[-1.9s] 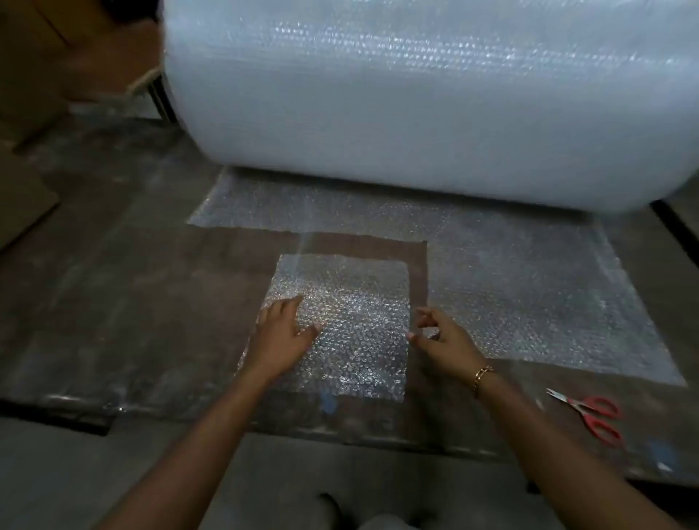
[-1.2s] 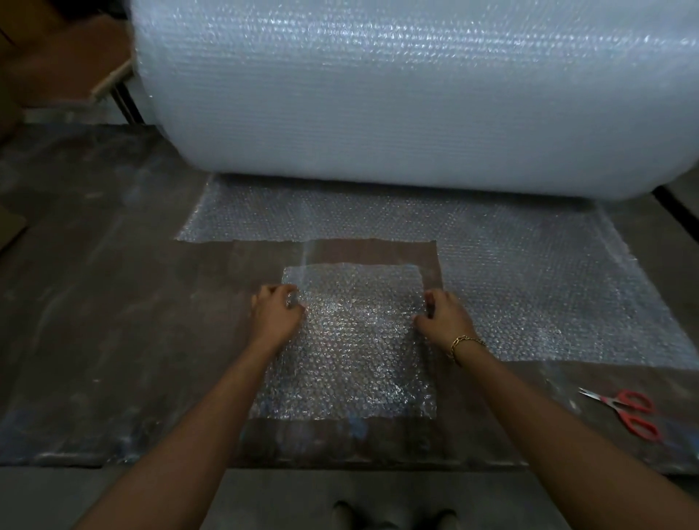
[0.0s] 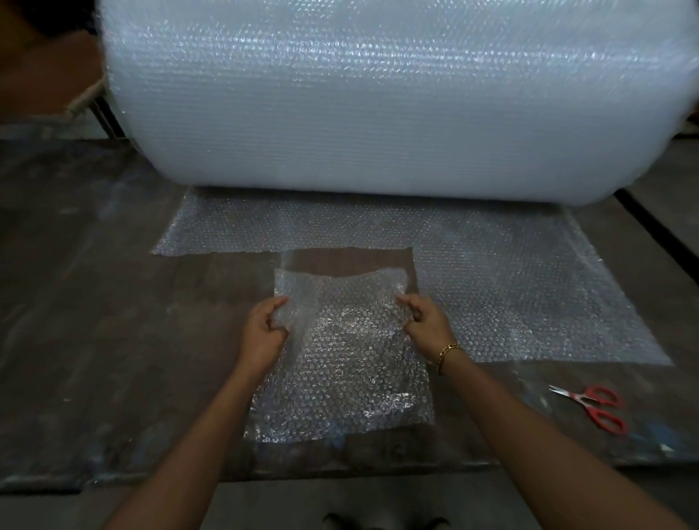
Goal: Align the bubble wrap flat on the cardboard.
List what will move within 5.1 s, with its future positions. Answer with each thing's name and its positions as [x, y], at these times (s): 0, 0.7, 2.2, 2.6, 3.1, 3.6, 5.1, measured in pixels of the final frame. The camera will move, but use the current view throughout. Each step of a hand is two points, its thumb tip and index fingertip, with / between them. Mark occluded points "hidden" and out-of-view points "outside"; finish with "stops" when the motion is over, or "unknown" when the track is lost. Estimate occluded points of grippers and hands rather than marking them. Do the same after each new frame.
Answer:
square bubble wrap piece: [341, 352] [461, 307] [488, 297] stops
left hand: [283, 333]/[289, 297] [409, 281]/[403, 249] [433, 284]/[429, 264] [430, 297]/[426, 277] [437, 299]/[426, 280] [488, 307]/[464, 278] [554, 345]/[548, 332]
right hand: [410, 326]/[396, 296] [535, 284]/[520, 263] [560, 284]/[545, 269] [556, 295]/[546, 279] [557, 299]/[549, 280] [532, 304]/[536, 281] [578, 338]/[573, 325]

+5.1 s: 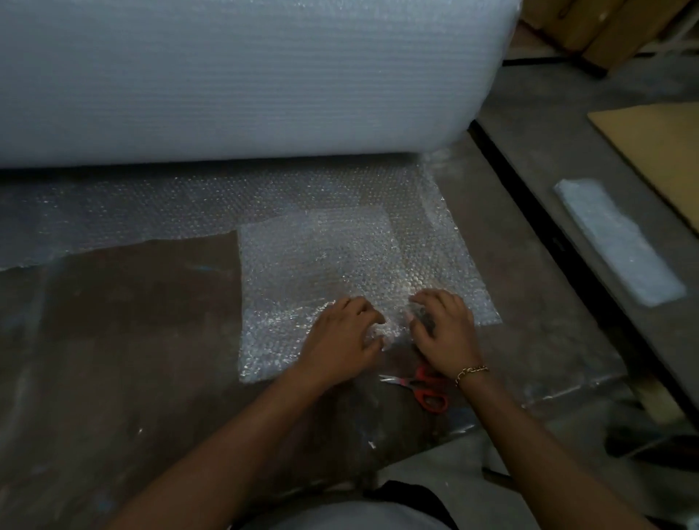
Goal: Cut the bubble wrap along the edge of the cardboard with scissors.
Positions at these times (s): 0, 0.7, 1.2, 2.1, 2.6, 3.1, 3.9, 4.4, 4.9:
red-handled scissors: [416, 386] [425, 387] [421, 387] [493, 365] [466, 375] [458, 369] [457, 353] [469, 360] [463, 370]
left hand: [384, 335]/[382, 317] [418, 386]/[421, 371] [408, 378]/[402, 361] [466, 340]/[469, 339] [429, 365]/[426, 345] [427, 368]/[408, 343] [430, 364]/[421, 348] [428, 356]/[411, 334] [432, 366]/[418, 337]
right hand: [413, 318]/[410, 302] [452, 398]/[443, 378] [438, 397]/[429, 384] [498, 377]/[494, 360] [470, 378]/[467, 377] [463, 374]/[459, 369] [463, 347]/[457, 350] [472, 356]/[472, 358] [465, 372]/[460, 361]

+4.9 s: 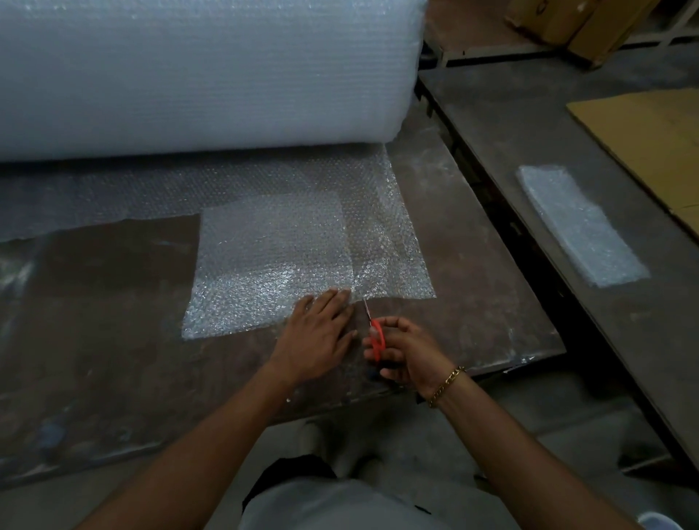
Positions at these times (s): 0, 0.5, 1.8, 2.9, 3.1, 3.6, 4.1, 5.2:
red-handled scissors: [375, 331] [364, 323] [359, 313] [357, 316] [359, 318] [358, 313] [358, 319] [358, 321]
left hand: [352, 329]/[348, 306] [346, 318]/[351, 297] [348, 295]/[347, 291] [347, 299]/[346, 296] [348, 300]/[346, 296] [349, 298]/[345, 295] stops
right hand: [369, 329]/[371, 322] [361, 310]/[359, 316] [356, 301]/[355, 310] [349, 309]/[350, 311] [349, 316]/[350, 316] [351, 299]/[348, 311] [349, 312]/[348, 316] [347, 318]/[347, 319]

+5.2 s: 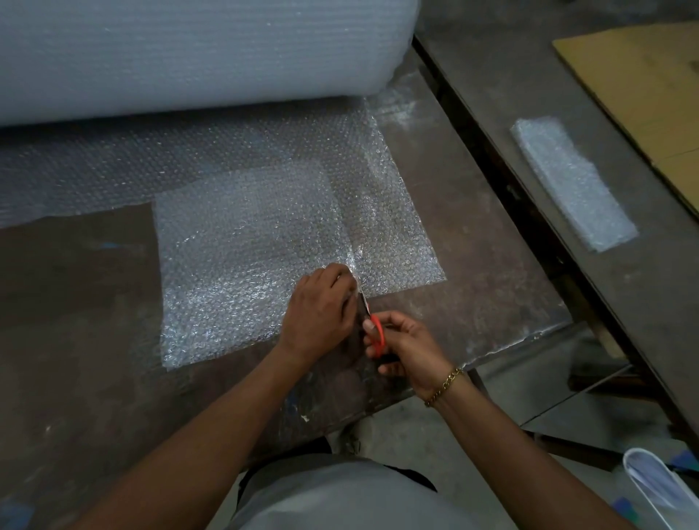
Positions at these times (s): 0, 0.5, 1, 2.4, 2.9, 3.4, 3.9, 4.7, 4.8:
red-handled scissors: [375, 323] [374, 323] [370, 308] [369, 307] [368, 310] [367, 309] [366, 302] stops
right hand: [362, 323]/[361, 323] [367, 309]/[361, 317] [360, 298]/[357, 305] [358, 296]/[356, 304] [355, 309]/[355, 310] [358, 296]/[355, 304] [355, 291]/[356, 299] stops

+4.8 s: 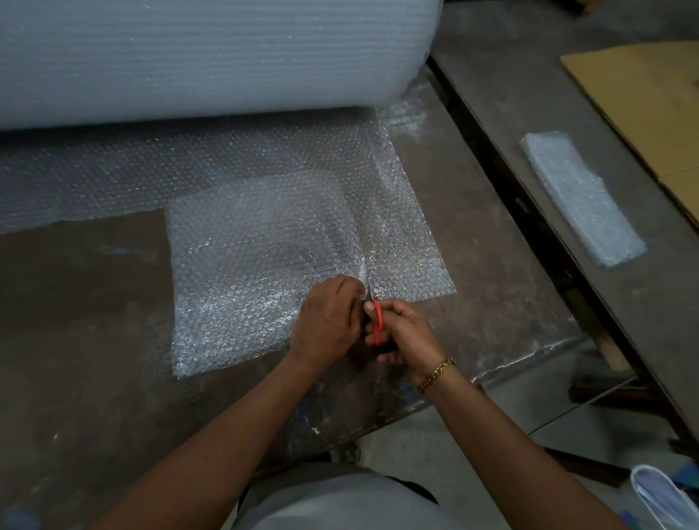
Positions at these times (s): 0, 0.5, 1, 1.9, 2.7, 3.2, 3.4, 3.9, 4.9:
red-handled scissors: [376, 311] [374, 309] [374, 303] [373, 300] [375, 293] [376, 287] [376, 284] stops
right hand: [364, 303]/[365, 307] [363, 302]/[364, 306] [363, 293]/[364, 300] [361, 289]/[363, 298] [363, 284]/[363, 291] [364, 275]/[364, 285] [364, 272]/[365, 284] stops

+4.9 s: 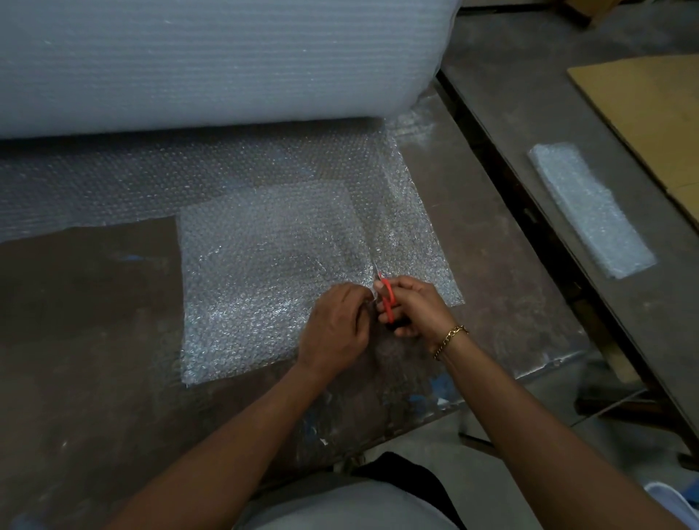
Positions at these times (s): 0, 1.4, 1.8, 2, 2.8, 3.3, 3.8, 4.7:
red-handled scissors: [387, 292] [390, 295] [387, 285] [387, 284] [388, 287] [385, 279] stops
right hand: [375, 282]/[374, 289] [381, 282]/[379, 296] [376, 270]/[375, 285] [376, 270]/[375, 286] [376, 277]/[376, 288] [374, 264]/[372, 280] [370, 276]/[372, 280] [373, 259]/[373, 277]

